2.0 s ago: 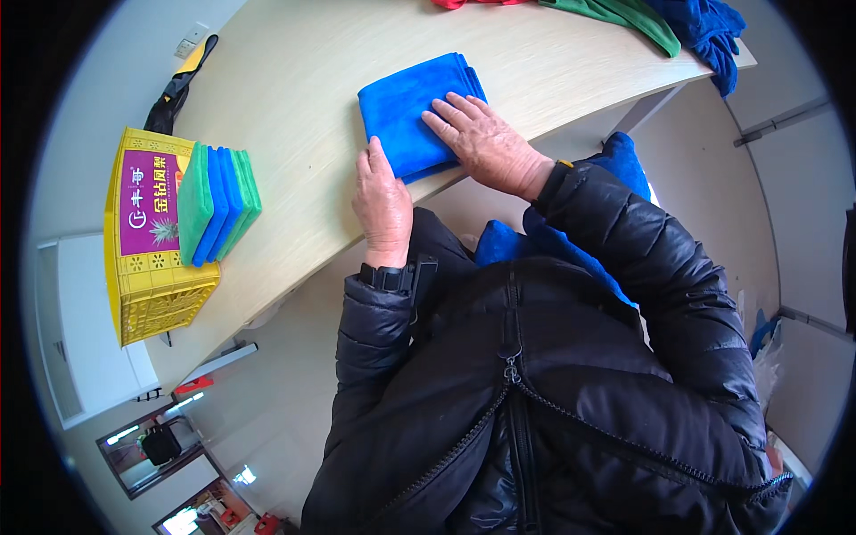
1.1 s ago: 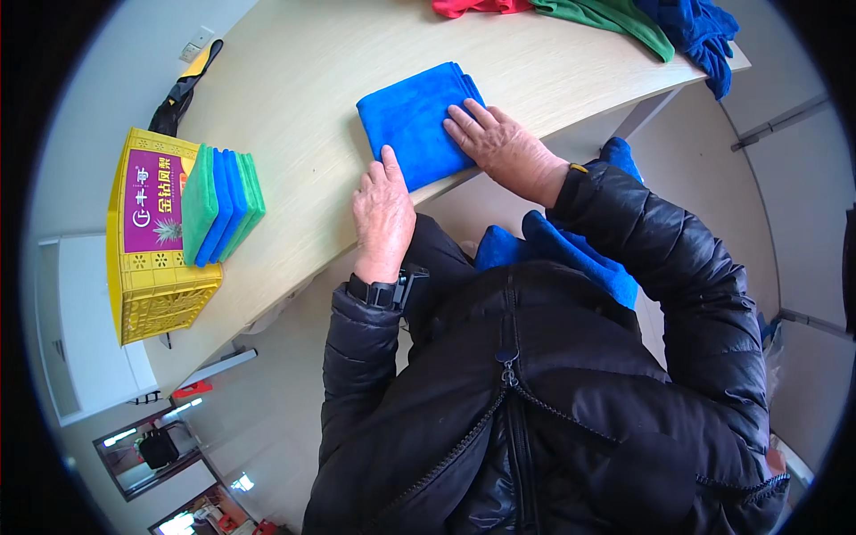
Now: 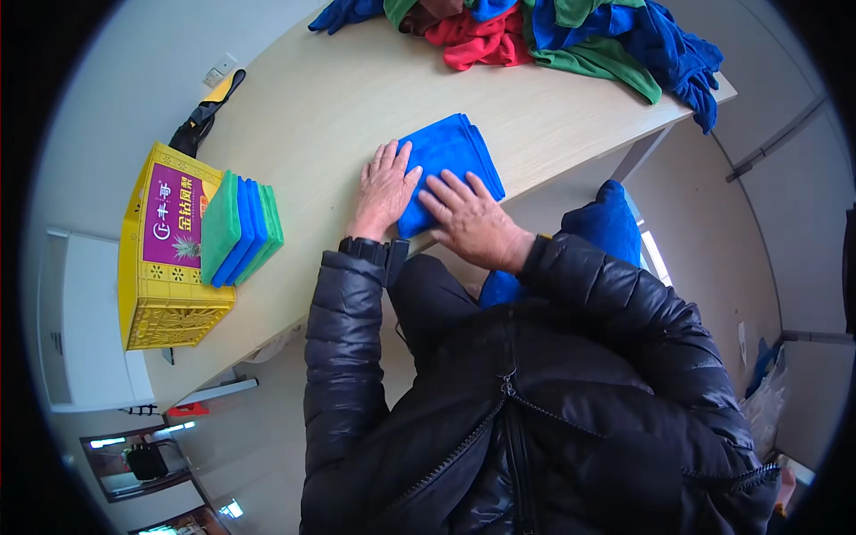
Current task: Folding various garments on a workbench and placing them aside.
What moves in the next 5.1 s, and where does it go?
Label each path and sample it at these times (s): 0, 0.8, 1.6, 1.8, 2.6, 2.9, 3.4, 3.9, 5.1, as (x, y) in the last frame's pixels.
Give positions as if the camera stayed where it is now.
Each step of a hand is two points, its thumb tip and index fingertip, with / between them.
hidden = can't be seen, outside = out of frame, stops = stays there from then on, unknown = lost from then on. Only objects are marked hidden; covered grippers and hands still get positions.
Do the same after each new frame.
blue folded towel: (444, 171) (435, 168) (434, 165) (437, 165) (444, 177) (442, 177) (435, 180) (431, 199) (219, 221)
left hand: (415, 170)/(402, 143) (436, 168)/(424, 142) (439, 158)/(427, 130) (441, 154)/(427, 127) (453, 183)/(430, 156) (456, 186)/(431, 158) (455, 194)/(427, 169) (434, 266)/(430, 259) (200, 244)/(212, 240)
right hand: (438, 224)/(426, 183) (436, 173)/(438, 138) (439, 185)/(443, 146) (441, 182)/(446, 143) (451, 176)/(450, 140) (454, 176)/(452, 141) (451, 176)/(443, 144) (443, 173)/(441, 139) (450, 202)/(441, 175)

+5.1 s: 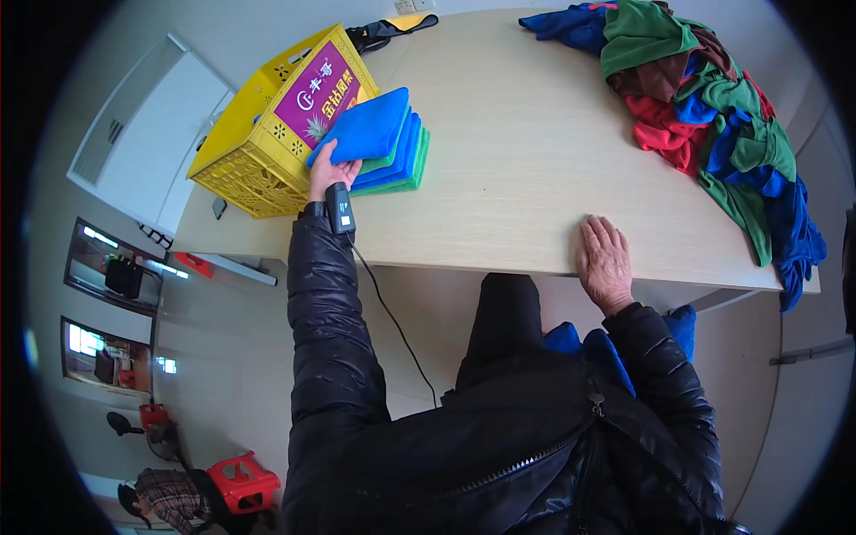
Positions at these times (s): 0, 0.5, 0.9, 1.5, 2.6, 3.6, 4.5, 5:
green towel: (742, 211) (742, 211) (742, 211) (742, 211) (643, 210) (637, 155) (568, 223) (573, 239)
left hand: (334, 136)/(344, 141) (326, 149)/(311, 148) (400, 142)/(393, 122) (518, 251)/(523, 223) (537, 255)/(537, 226) (574, 164)/(573, 159) (522, 267)/(516, 267) (552, 177)/(566, 161)

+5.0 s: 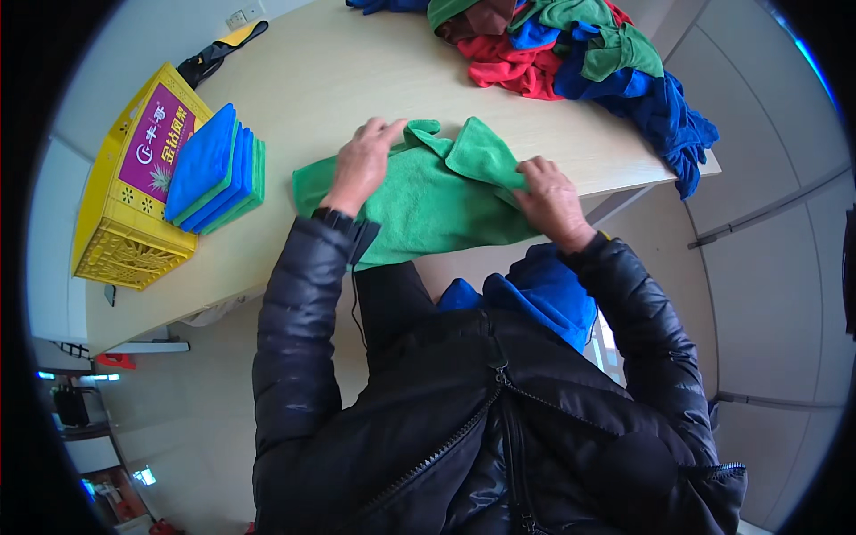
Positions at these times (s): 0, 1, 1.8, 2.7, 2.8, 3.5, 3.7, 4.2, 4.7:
green towel: (425, 198) (419, 189) (455, 43) (418, 175) (419, 175) (422, 157) (421, 158) (417, 148) (415, 147)
left hand: (385, 144)/(396, 124) (381, 93)/(375, 99) (199, 53)/(207, 55) (280, 182)/(279, 179) (297, 165)/(295, 161) (418, 152)/(415, 143) (419, 156)/(415, 149) (425, 164)/(419, 151) (425, 174)/(425, 156)
right hand: (520, 189)/(522, 173) (466, 158)/(474, 151) (688, 60)/(678, 61) (584, 136)/(582, 133) (562, 127)/(561, 124) (437, 163)/(443, 154) (438, 164)/(443, 153) (436, 170)/(435, 157) (424, 165)/(427, 168)

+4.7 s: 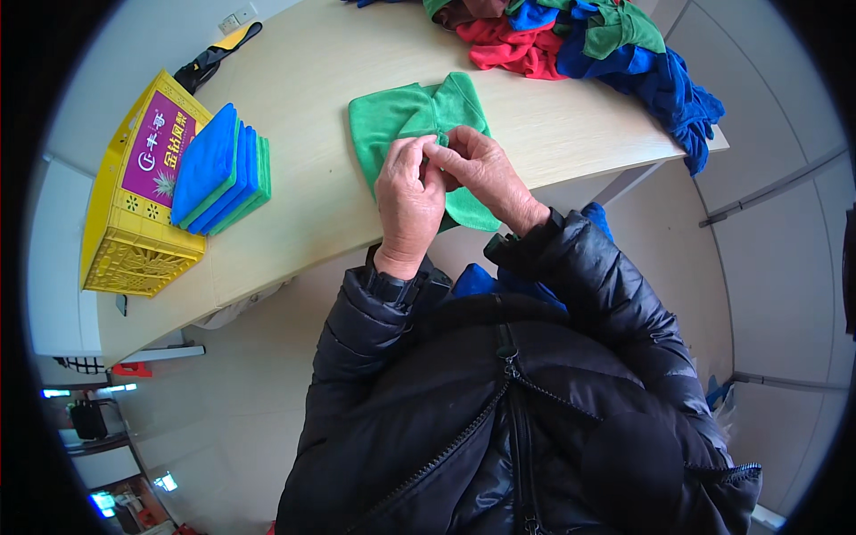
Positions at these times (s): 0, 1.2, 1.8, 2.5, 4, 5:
green towel: (420, 128) (451, 118) (429, 115) (406, 172) (484, 190) (424, 62)
left hand: (432, 156)/(431, 138) (381, 234)/(381, 222) (217, 115)/(207, 113) (494, 249)/(504, 246) (484, 224)/(489, 212) (283, 19)/(267, 17)
right hand: (431, 148)/(434, 151) (540, 5)/(524, 11) outside (495, 81)/(491, 85) (502, 163)/(497, 152) outside

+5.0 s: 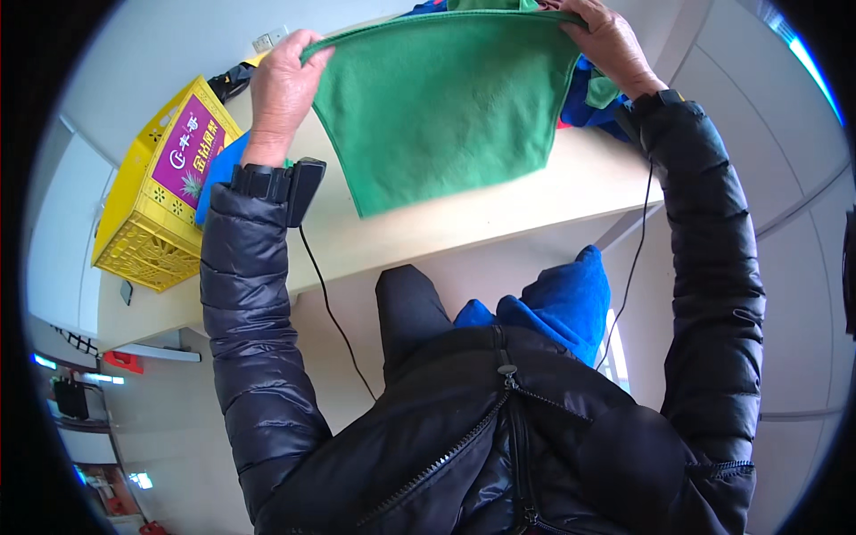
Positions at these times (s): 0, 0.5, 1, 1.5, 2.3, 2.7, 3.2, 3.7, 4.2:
green towel: (444, 107) (443, 181) (441, 186) (441, 188) (433, 187) stops
left hand: (330, 53)/(316, 48) (367, 247)/(366, 241) (360, 235)/(357, 234) (365, 256)/(364, 251) (370, 256)/(369, 256) (375, 257)/(371, 259) (377, 252)/(373, 256) (379, 250)/(375, 252) (379, 248)/(375, 246)
right hand: (563, 17)/(564, 18) (544, 214)/(536, 207) (548, 218)/(545, 212) (547, 226)/(543, 221) (556, 225)/(551, 221) stops

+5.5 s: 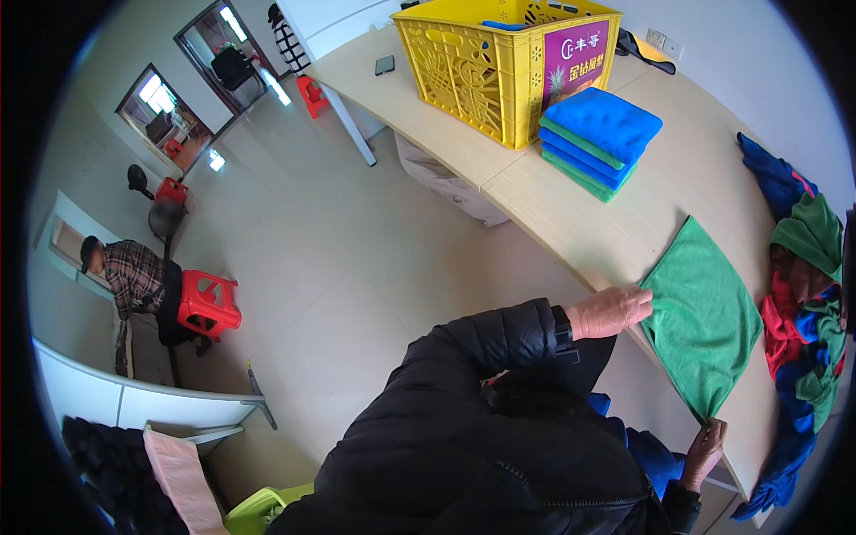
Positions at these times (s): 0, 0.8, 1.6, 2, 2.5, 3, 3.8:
green towel: (701, 316) (698, 318) (710, 331) (705, 322) (702, 317) (707, 327) (723, 301)
left hand: (634, 317)/(635, 315) (628, 318)/(631, 316) (620, 302)/(629, 299) (629, 313)/(634, 309) (630, 314)/(636, 311) (623, 300)/(630, 297) (651, 243)/(655, 236)
right hand: (708, 428)/(711, 420) (711, 429)/(710, 424) (704, 431)/(708, 423) (704, 435)/(711, 421) (699, 431)/(710, 417) (705, 419)/(711, 408) (757, 382)/(753, 381)

